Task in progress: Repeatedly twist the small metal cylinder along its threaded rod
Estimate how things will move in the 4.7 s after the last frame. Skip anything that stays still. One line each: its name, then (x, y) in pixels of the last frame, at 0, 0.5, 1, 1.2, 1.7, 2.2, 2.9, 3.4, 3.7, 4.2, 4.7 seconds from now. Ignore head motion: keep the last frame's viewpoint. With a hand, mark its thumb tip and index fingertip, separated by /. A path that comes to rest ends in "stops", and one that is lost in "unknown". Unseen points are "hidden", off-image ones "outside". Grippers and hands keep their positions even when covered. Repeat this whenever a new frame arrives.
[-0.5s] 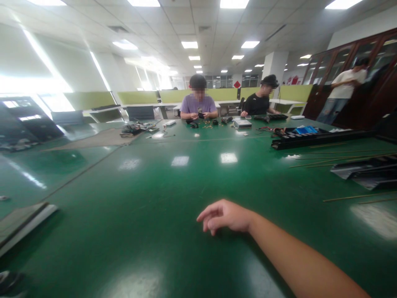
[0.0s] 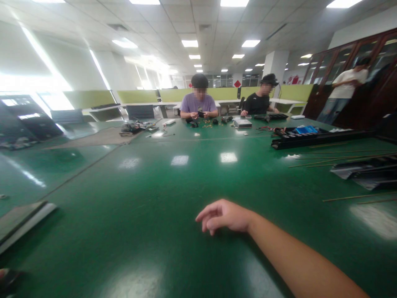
metal cylinder on threaded rod: (78, 227) (116, 200) (204, 199) (206, 200) (211, 202) (209, 202) (198, 201) (201, 204) stops
right hand: (205, 229)/(196, 222) (206, 223)/(198, 213) (199, 240)/(194, 219) (196, 253)/(187, 225) (191, 274)/(175, 251) (197, 241)/(193, 235) (213, 210)/(208, 198) (211, 209)/(207, 202) (211, 211)/(206, 203) (209, 208)/(205, 205) (209, 207)/(206, 206)

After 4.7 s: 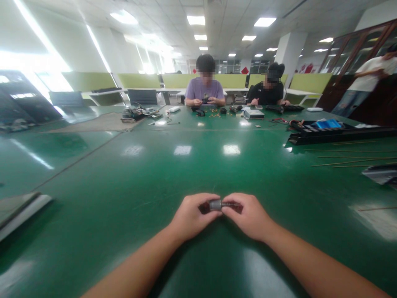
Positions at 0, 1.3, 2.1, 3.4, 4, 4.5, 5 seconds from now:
left hand: (220, 213)/(221, 200) (219, 212)/(221, 200) (219, 211)/(219, 199) (219, 210)/(219, 198) (217, 208)/(218, 196) stops

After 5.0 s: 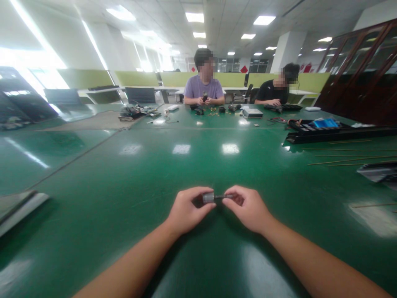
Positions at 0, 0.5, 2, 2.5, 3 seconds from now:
metal cylinder on threaded rod: (209, 198) (208, 197) hidden hidden outside
right hand: (225, 201)/(223, 199) (228, 199)/(227, 198) (230, 184)/(234, 200) (226, 190)/(229, 201) (218, 215)/(214, 217)

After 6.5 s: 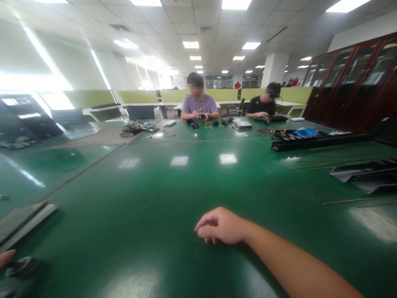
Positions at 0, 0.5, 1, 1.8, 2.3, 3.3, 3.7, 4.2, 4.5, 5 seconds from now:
metal cylinder on threaded rod: (22, 268) hidden hidden (196, 200) stops
right hand: (197, 236)/(195, 235) (198, 237)/(195, 235) (217, 194)/(218, 200) (220, 201)/(213, 192) (210, 210)/(208, 198) (206, 207)/(202, 197) (206, 207)/(202, 201) stops

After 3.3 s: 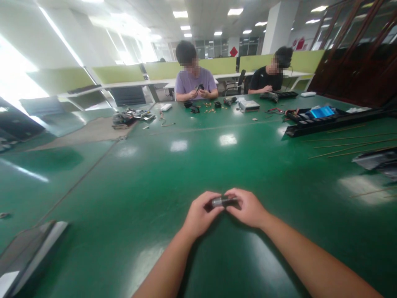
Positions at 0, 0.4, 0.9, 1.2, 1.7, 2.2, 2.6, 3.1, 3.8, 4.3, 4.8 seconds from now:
right hand: (229, 208)/(224, 198) (230, 208)/(225, 203) (228, 207)/(224, 204) (228, 206)/(225, 204) (227, 207)/(226, 205) (228, 207)/(227, 205) (228, 206)/(226, 204) (228, 204)/(227, 204) (229, 202)/(229, 201) stops

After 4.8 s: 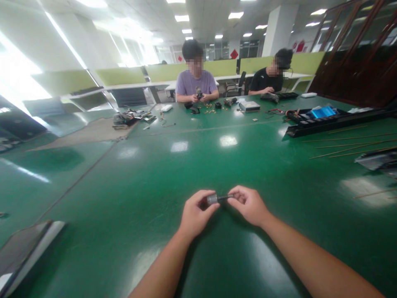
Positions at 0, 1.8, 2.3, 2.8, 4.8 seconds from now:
metal cylinder on threaded rod: (213, 199) (183, 196) (144, 227) (69, 286) (69, 286)
left hand: (218, 204)/(216, 194) (193, 203)/(187, 195) unknown
right hand: (230, 200)/(229, 198) (234, 187)/(233, 192) (233, 189)/(232, 193) (214, 231)/(211, 240) unknown

